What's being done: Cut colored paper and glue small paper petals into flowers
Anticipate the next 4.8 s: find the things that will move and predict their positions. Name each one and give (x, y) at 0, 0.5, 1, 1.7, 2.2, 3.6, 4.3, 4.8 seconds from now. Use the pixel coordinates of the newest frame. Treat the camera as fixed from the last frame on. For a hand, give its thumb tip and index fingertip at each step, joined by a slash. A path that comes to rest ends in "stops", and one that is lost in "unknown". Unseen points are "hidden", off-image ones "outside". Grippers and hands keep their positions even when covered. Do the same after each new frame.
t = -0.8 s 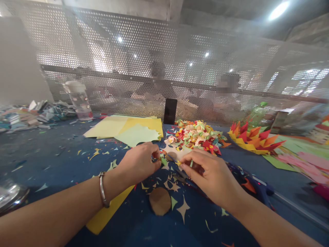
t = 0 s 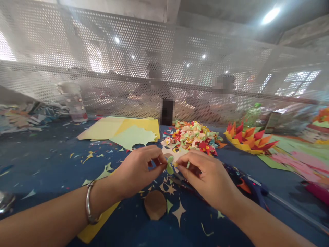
small light green paper petals: (170, 167) (171, 170) (172, 168) (173, 168) (172, 172) (171, 171) (172, 172) (172, 175)
left hand: (161, 165)/(163, 169) (163, 169)/(164, 172) (164, 167)/(165, 171) (165, 167)/(166, 171) (164, 171)/(166, 174) (164, 171)/(165, 172) (165, 172)/(166, 173) (163, 175)/(167, 177)
right hand: (182, 167)/(179, 170) (181, 168)/(178, 172) (182, 168)/(178, 171) (182, 169)/(179, 172) (181, 169)/(179, 173) (182, 169)/(179, 172) (179, 170)/(178, 173) (177, 174)/(176, 175)

